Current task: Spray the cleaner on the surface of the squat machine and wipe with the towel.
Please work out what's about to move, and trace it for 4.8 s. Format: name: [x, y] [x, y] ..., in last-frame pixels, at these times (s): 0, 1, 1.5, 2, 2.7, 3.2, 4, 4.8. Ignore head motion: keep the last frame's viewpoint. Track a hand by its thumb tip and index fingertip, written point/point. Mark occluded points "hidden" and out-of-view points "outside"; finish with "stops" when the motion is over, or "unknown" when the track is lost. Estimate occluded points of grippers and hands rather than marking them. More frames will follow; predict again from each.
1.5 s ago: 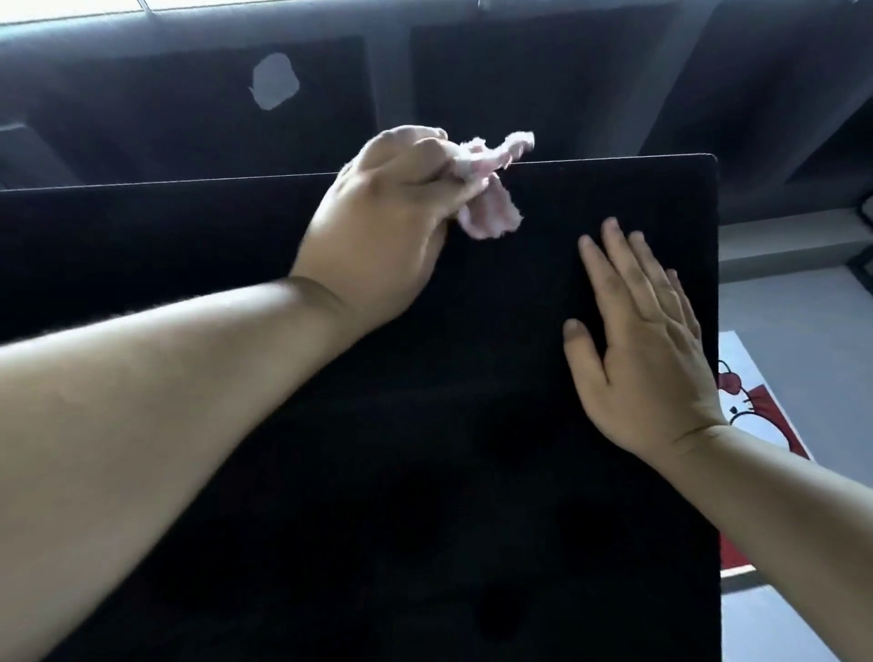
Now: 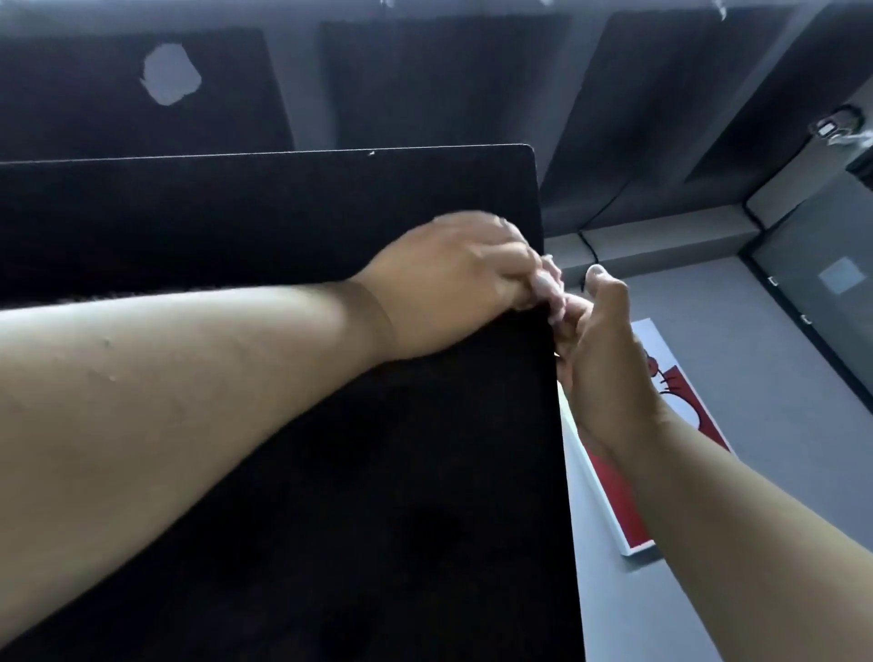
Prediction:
pink towel: [543, 284] [524, 251] [485, 363] [435, 397] [147, 465] [212, 385] outside outside
left hand: [521, 290]/[526, 297] [511, 274]/[521, 270] [467, 385]/[481, 383] [387, 458]/[432, 419] outside outside outside outside
right hand: [577, 270]/[514, 322] [581, 277]/[502, 315] [566, 283]/[497, 333] [467, 403]/[468, 316] [151, 487]/[114, 446] [227, 409]/[202, 359] [43, 530]/outside outside

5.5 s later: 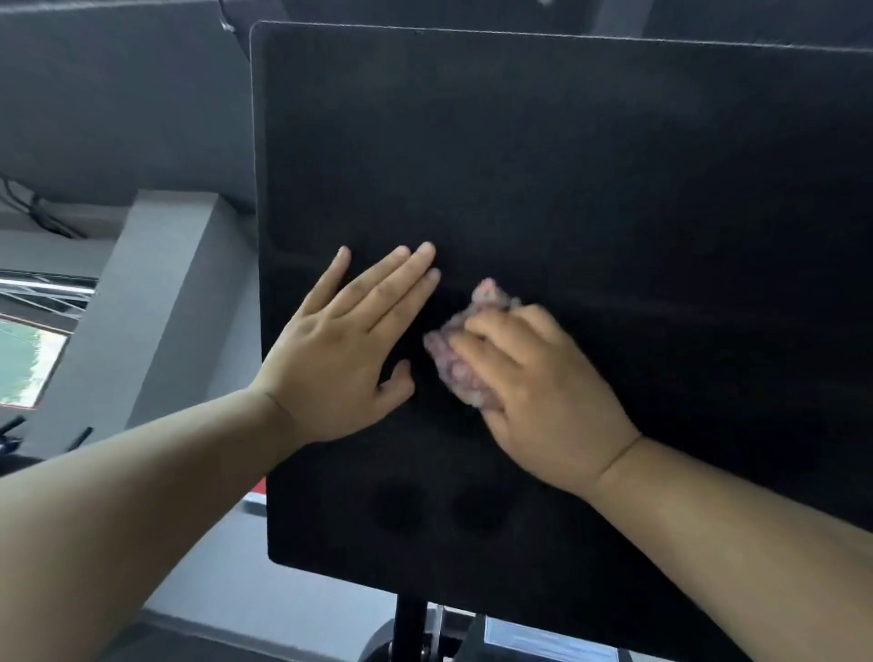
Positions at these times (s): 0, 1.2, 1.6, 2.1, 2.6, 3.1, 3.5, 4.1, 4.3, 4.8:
pink towel: [469, 348] [367, 282] [319, 233] [268, 277] [252, 260] [294, 231] [279, 243] [285, 411] [382, 246] [377, 414]
left hand: [404, 357]/[424, 266] [292, 285]/[272, 220] [243, 255]/[303, 277] [219, 242]/[282, 273] [234, 308]/[295, 355] [227, 318]/[300, 360] [241, 351]/[302, 400] [266, 412]/[284, 380] [257, 406]/[278, 339] [316, 406]/[341, 332]
right hand: [479, 356]/[456, 324] [362, 319]/[359, 278] [308, 257]/[313, 249] [269, 320]/[257, 309] [256, 285]/[249, 279] [291, 259]/[278, 240] [288, 281]/[274, 255] [269, 434]/[271, 419] [390, 275]/[376, 259] [383, 429]/[368, 420]

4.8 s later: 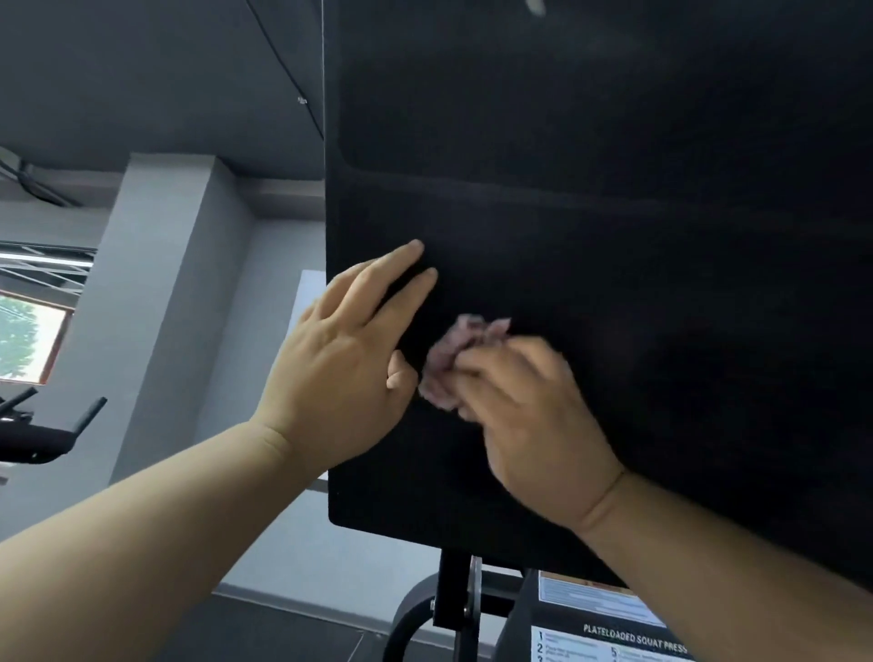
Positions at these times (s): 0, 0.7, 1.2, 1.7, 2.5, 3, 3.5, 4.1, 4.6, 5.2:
pink towel: [461, 362] [555, 309] [553, 363] [747, 262] [837, 287] [805, 416] outside outside outside outside
left hand: [393, 354]/[417, 271] [440, 337]/[475, 244] [481, 355]/[513, 270] [493, 363]/[513, 273] [542, 390]/[558, 284] [727, 459]/[802, 398] outside/[863, 404] outside outside outside
right hand: [473, 378]/[449, 370] [570, 333]/[538, 325] [564, 383]/[532, 368] [762, 289]/[725, 263] [828, 343]/[803, 289] [767, 424]/[854, 375] outside outside outside outside

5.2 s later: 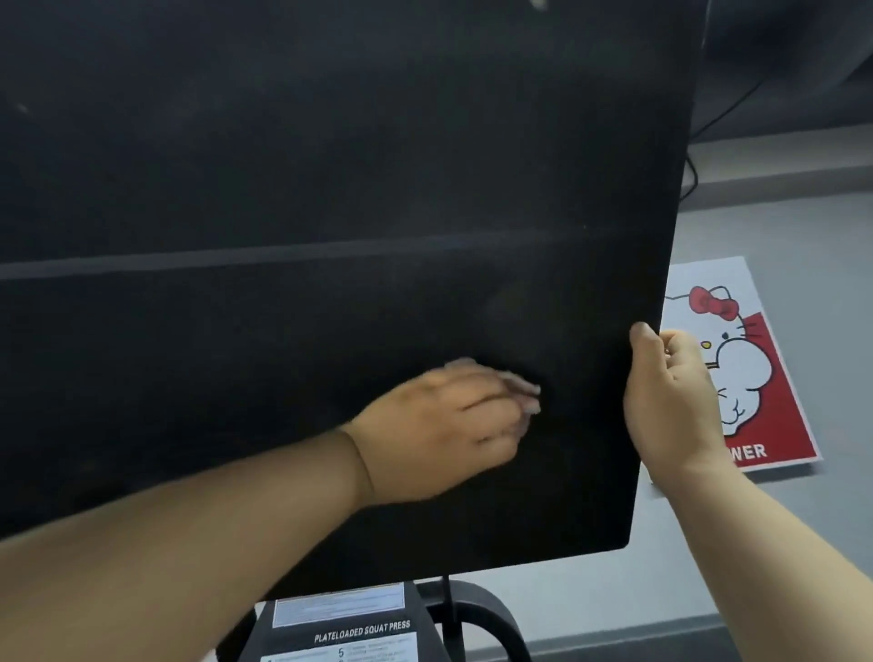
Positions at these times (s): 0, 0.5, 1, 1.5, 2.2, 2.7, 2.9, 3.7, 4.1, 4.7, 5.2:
pink towel: [505, 389] [523, 396] [565, 284] [600, 305] [705, 292] [660, 390] [673, 427] [602, 425] [613, 458] [624, 529] [613, 547]
left hand: [506, 425]/[506, 430] [525, 422]/[528, 435] [567, 303]/[578, 303] [593, 328]/[604, 335] [680, 288]/[669, 317] [654, 395]/[659, 355] [691, 440]/[694, 383] [477, 477]/[508, 414] [485, 476]/[511, 412] [488, 476]/[514, 411] [493, 478]/[514, 412]
right hand: [644, 321]/[625, 342] [657, 317]/[635, 355] [675, 335]/[629, 362] [674, 345]/[624, 352] [717, 346]/[626, 342] [673, 358]/[630, 345] [684, 392]/[661, 362] [575, 423]/[583, 408] [597, 448]/[604, 449] [601, 524]/[602, 510] [593, 537]/[604, 527]

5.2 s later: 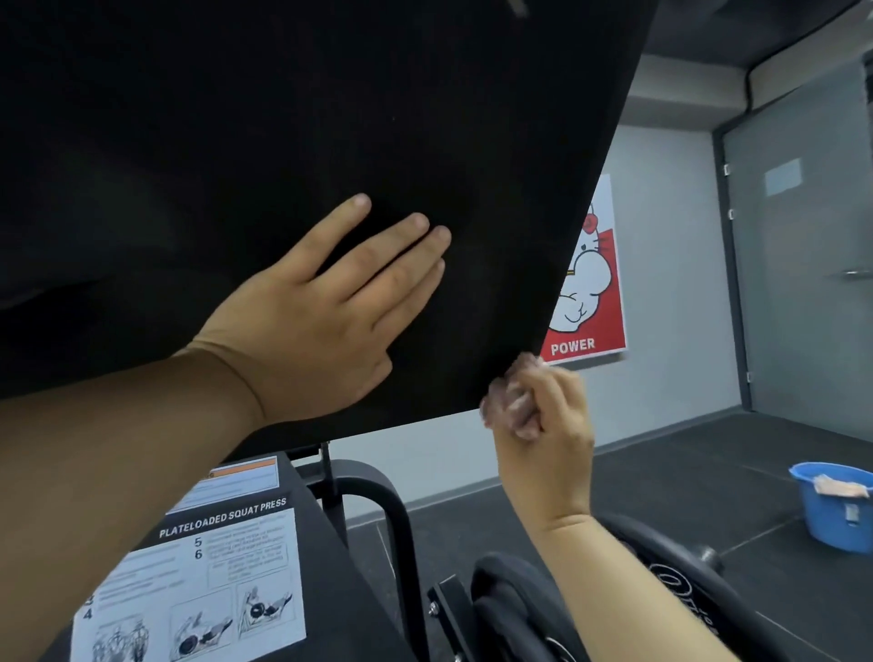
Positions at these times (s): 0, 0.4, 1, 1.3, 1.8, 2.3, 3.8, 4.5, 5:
pink towel: [516, 396] [489, 378] [478, 389] [463, 326] [442, 309] [383, 348] [286, 368] [214, 447] [175, 425]
left hand: [398, 317]/[430, 233] [392, 316]/[428, 234] [308, 354]/[361, 275] [301, 365]/[356, 286] [245, 375]/[303, 293] [193, 372]/[246, 277] [37, 384]/[103, 280] outside outside
right hand: [497, 388]/[507, 378] [452, 379]/[459, 366] [461, 388]/[450, 380] [429, 330]/[425, 315] [403, 322]/[406, 294] [349, 367]/[344, 337] [262, 392]/[234, 372] [208, 479]/[152, 453] [175, 466]/[122, 449]

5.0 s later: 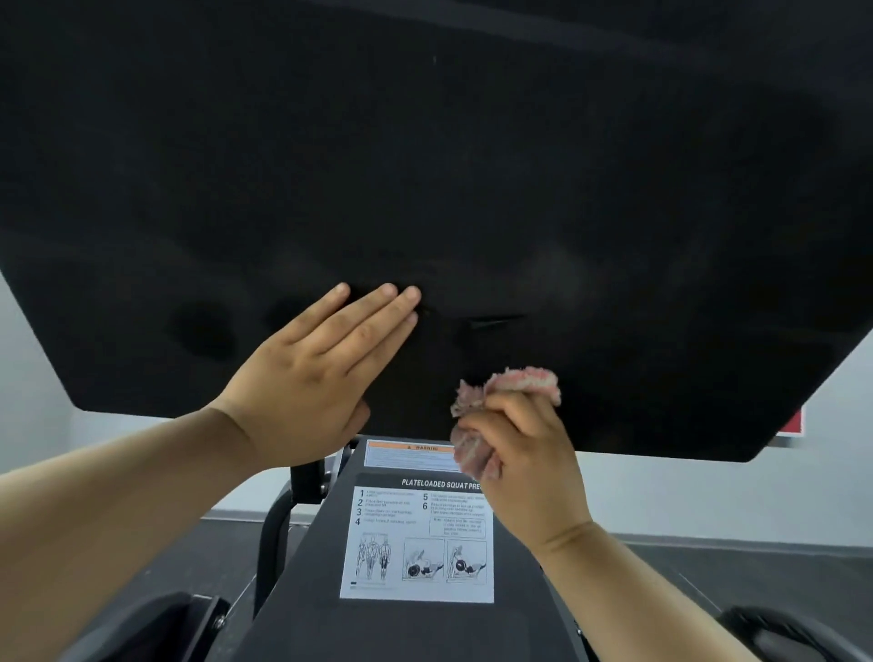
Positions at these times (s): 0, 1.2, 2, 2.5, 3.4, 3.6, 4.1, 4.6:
pink towel: [494, 414] [446, 431] [410, 377] [367, 374] [410, 385] [410, 391] [398, 411] [366, 400]
left hand: [362, 370]/[407, 300] [351, 448]/[414, 386] [428, 421]/[452, 364] [349, 360]/[408, 355] [432, 413]/[449, 406] [432, 419]/[444, 422] [422, 444]/[433, 441] [384, 427]/[398, 429]
right hand: [486, 441]/[466, 421] [427, 440]/[436, 410] [445, 434]/[439, 433] [480, 444]/[472, 435] [468, 470]/[471, 447] [470, 480]/[468, 446] [485, 446]/[468, 439] [478, 438]/[462, 428]

